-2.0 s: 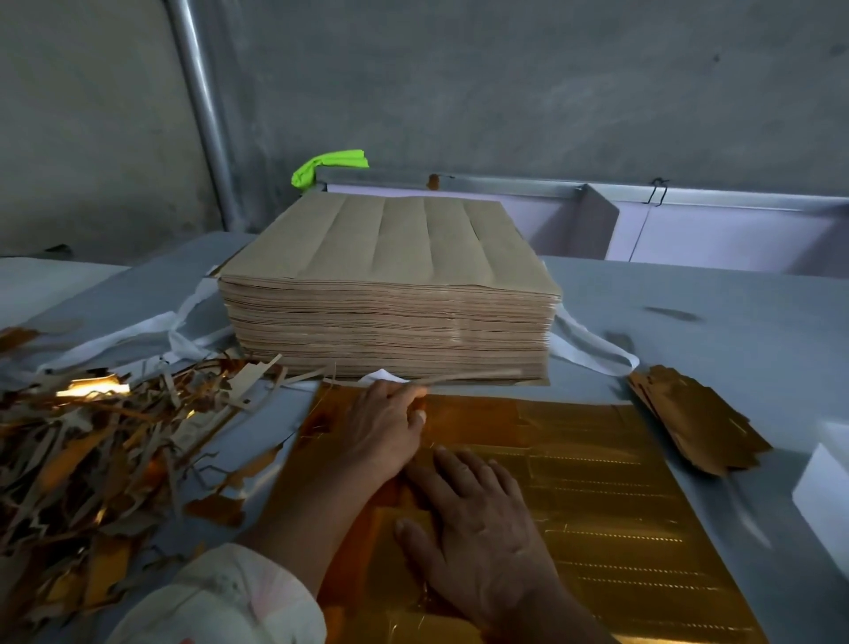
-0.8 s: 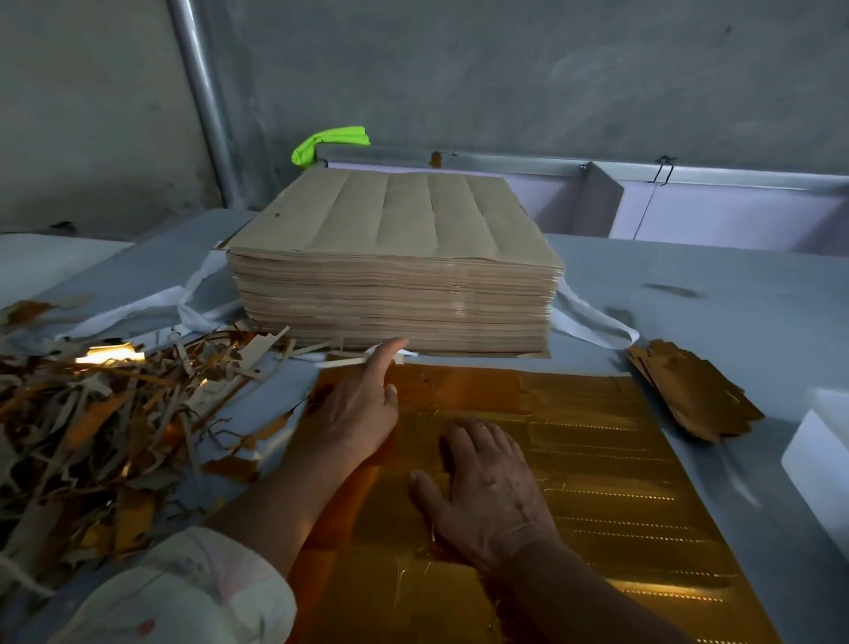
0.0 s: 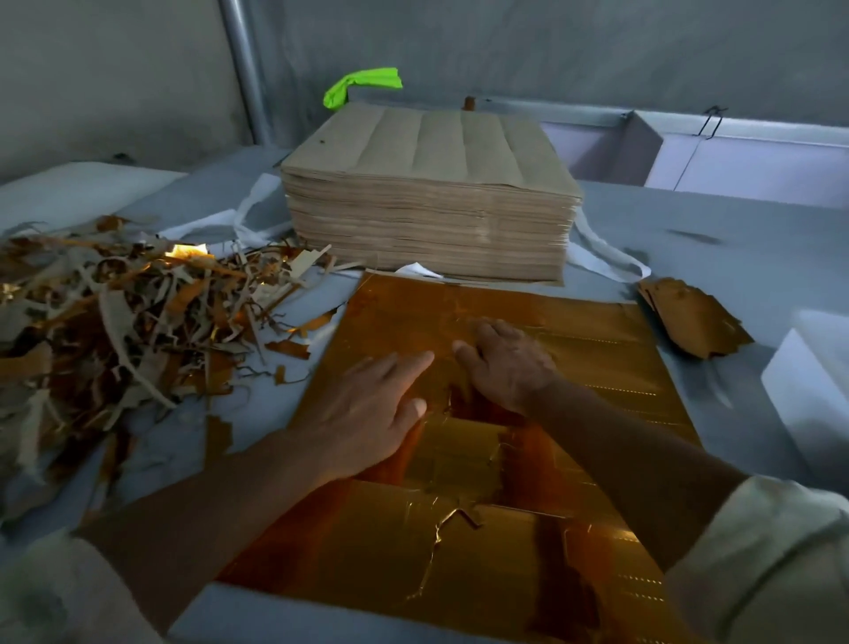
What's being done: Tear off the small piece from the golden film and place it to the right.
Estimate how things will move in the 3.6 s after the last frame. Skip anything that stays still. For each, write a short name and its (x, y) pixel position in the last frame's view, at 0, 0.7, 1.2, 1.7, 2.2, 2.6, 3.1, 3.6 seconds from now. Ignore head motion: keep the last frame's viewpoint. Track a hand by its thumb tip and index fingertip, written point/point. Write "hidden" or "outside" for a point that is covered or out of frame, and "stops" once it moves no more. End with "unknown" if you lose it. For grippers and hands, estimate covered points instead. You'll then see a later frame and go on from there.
thin crooked golden waste sliver: (442, 527) (427, 515) (381, 518) (373, 522) (373, 530) (379, 530) (341, 474) (293, 310)
left hand: (426, 397)/(434, 344) (463, 506)/(445, 512) (401, 492)/(387, 501) (377, 484)/(366, 490) (374, 504)/(356, 484) (384, 486)/(366, 487) (371, 453)/(352, 455) (282, 305)/(287, 317)
right hand: (451, 340)/(464, 321) (488, 421)/(489, 434) (398, 623)/(413, 529) (391, 613)/(367, 548) (397, 627)/(382, 551) (396, 585)/(409, 585) (404, 592)/(413, 591) (403, 589)/(408, 591)

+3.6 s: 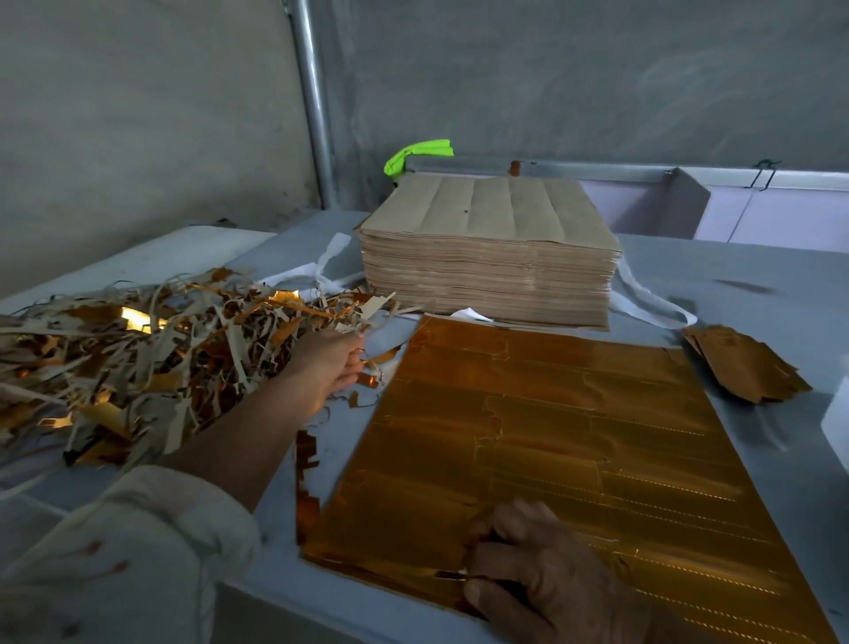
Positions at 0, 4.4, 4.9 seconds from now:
long golden edge strip: hidden (426, 367) (319, 303)
left hand: (361, 338)/(364, 349) (489, 557)/(497, 469) unknown
right hand: (464, 573)/(467, 583) (453, 386)/(460, 410) (339, 333)/(331, 337)

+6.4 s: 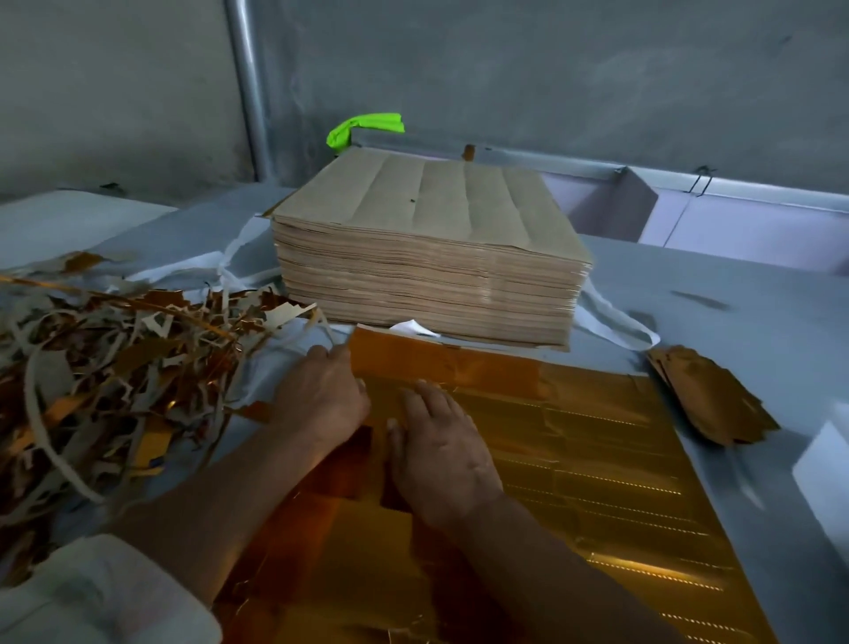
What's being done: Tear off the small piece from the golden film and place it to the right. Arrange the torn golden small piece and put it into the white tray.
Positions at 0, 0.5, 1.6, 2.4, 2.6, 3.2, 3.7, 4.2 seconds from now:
stack of small golden die-cut pieces: (712, 394) (712, 394) (712, 394) (712, 394) (712, 394) (712, 394) (690, 379) (689, 384)
left hand: (363, 372)/(347, 355) (351, 388)/(315, 367) (357, 399)/(316, 391) (537, 429)/(500, 390) (537, 431)/(501, 391) (538, 433)/(499, 394) (538, 433)/(500, 397) (547, 434)/(501, 396)
right hand: (387, 417)/(395, 383) (608, 414)/(610, 402) (681, 481)/(677, 461) (682, 489)/(680, 474) (708, 479)/(708, 475) (705, 458)/(704, 440) (705, 403)/(730, 374) (715, 397)/(738, 378)

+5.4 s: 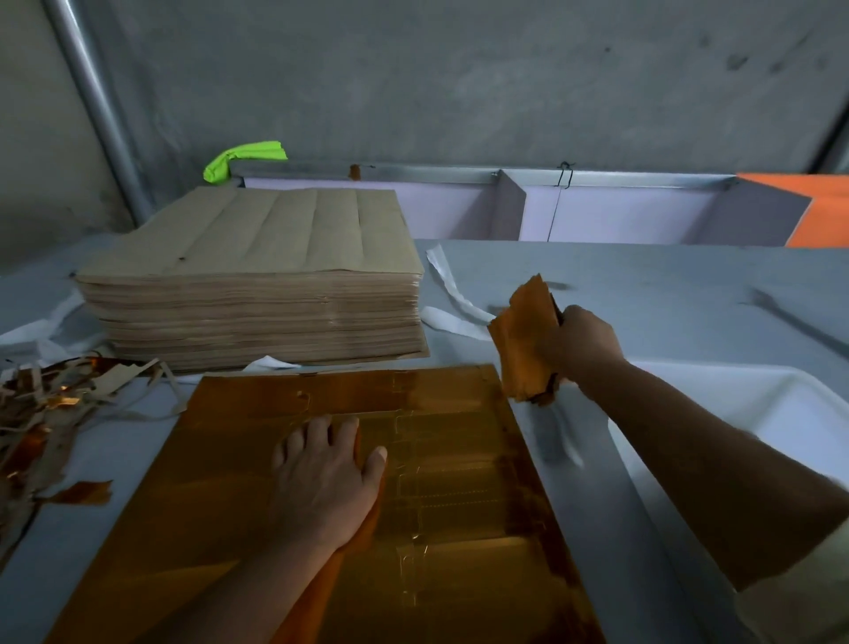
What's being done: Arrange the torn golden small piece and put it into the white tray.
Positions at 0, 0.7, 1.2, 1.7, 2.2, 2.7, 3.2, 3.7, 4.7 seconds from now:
stack of small golden die-cut pieces: (528, 340) (430, 400) (446, 425) (455, 420) (437, 414) (441, 429) (454, 413) (454, 436) (434, 428)
left hand: (383, 446)/(355, 418) (431, 434)/(415, 432) (429, 466)/(423, 456) (433, 460)/(439, 437) (429, 423)/(425, 420) (435, 434)/(447, 426) (413, 429)/(417, 420) (398, 437)/(407, 430) (458, 413)/(457, 413)
right hand: (547, 337)/(553, 335) (462, 440)/(448, 403) (478, 459)/(443, 426) (478, 446)/(454, 423) (473, 409)/(462, 400) (466, 395)/(458, 410) (479, 418)/(474, 412) (479, 438)/(475, 438) (460, 397)/(442, 380)

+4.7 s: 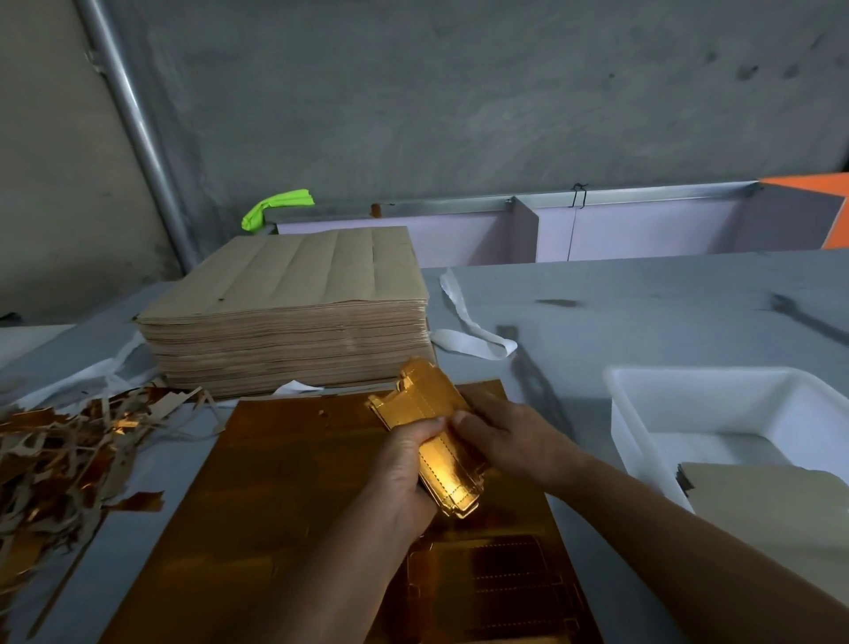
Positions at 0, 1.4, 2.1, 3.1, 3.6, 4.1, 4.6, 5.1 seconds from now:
stack of small golden die-cut pieces: (432, 434) (453, 430) (465, 433) (464, 429) (453, 440) (440, 431) (453, 404) (455, 408)
left hand: (454, 421)/(455, 421) (481, 446)/(448, 434) (427, 395)/(436, 367) (439, 420)/(445, 414) (449, 438)/(453, 438) (452, 424)/(443, 422) (395, 368)/(416, 351) (401, 374)/(415, 357)
right hand: (452, 405)/(440, 392) (476, 438)/(463, 430) (493, 437)/(483, 433) (479, 427)/(463, 402) (470, 394)/(455, 415) (455, 434)/(455, 426) (484, 425)/(457, 415) (483, 428)/(459, 414)

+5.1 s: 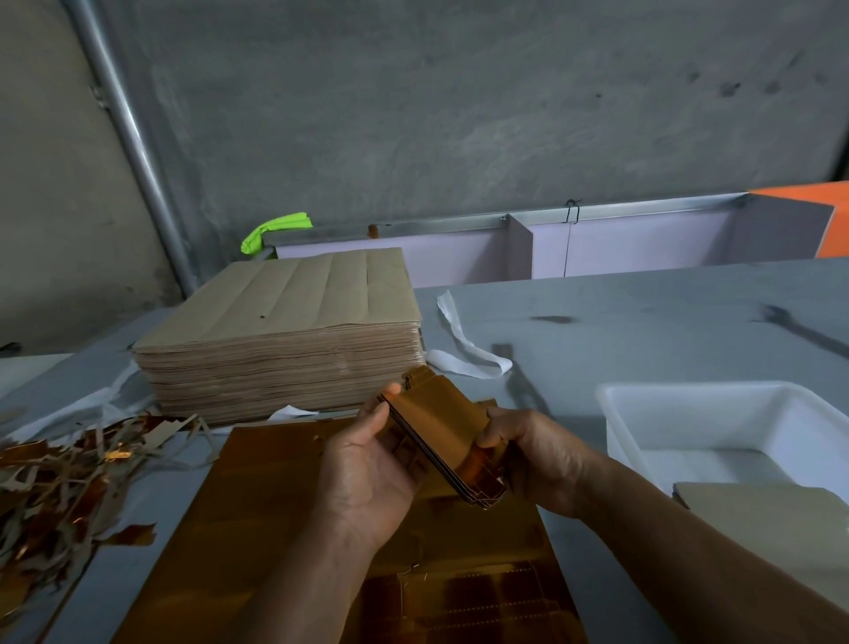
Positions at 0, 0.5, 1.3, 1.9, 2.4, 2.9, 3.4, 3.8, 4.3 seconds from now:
stack of small golden die-cut pieces: (446, 432) (439, 437) (428, 447) (444, 415) (449, 412) (446, 411) (437, 443) (443, 456) (431, 447)
left hand: (391, 399)/(405, 382) (427, 420)/(433, 415) (431, 434)/(426, 436) (378, 421)/(382, 392) (401, 424)/(396, 398) (396, 434)/(393, 402) (403, 428)/(399, 413) (423, 460)/(411, 427) (410, 462)/(406, 454)
right hand: (475, 452)/(452, 437) (464, 448)/(451, 430) (459, 410)/(440, 444) (481, 420)/(476, 420) (487, 421)/(483, 420) (485, 418)/(483, 415) (473, 432)/(472, 430) (473, 432)/(480, 432) (482, 422)/(458, 397)

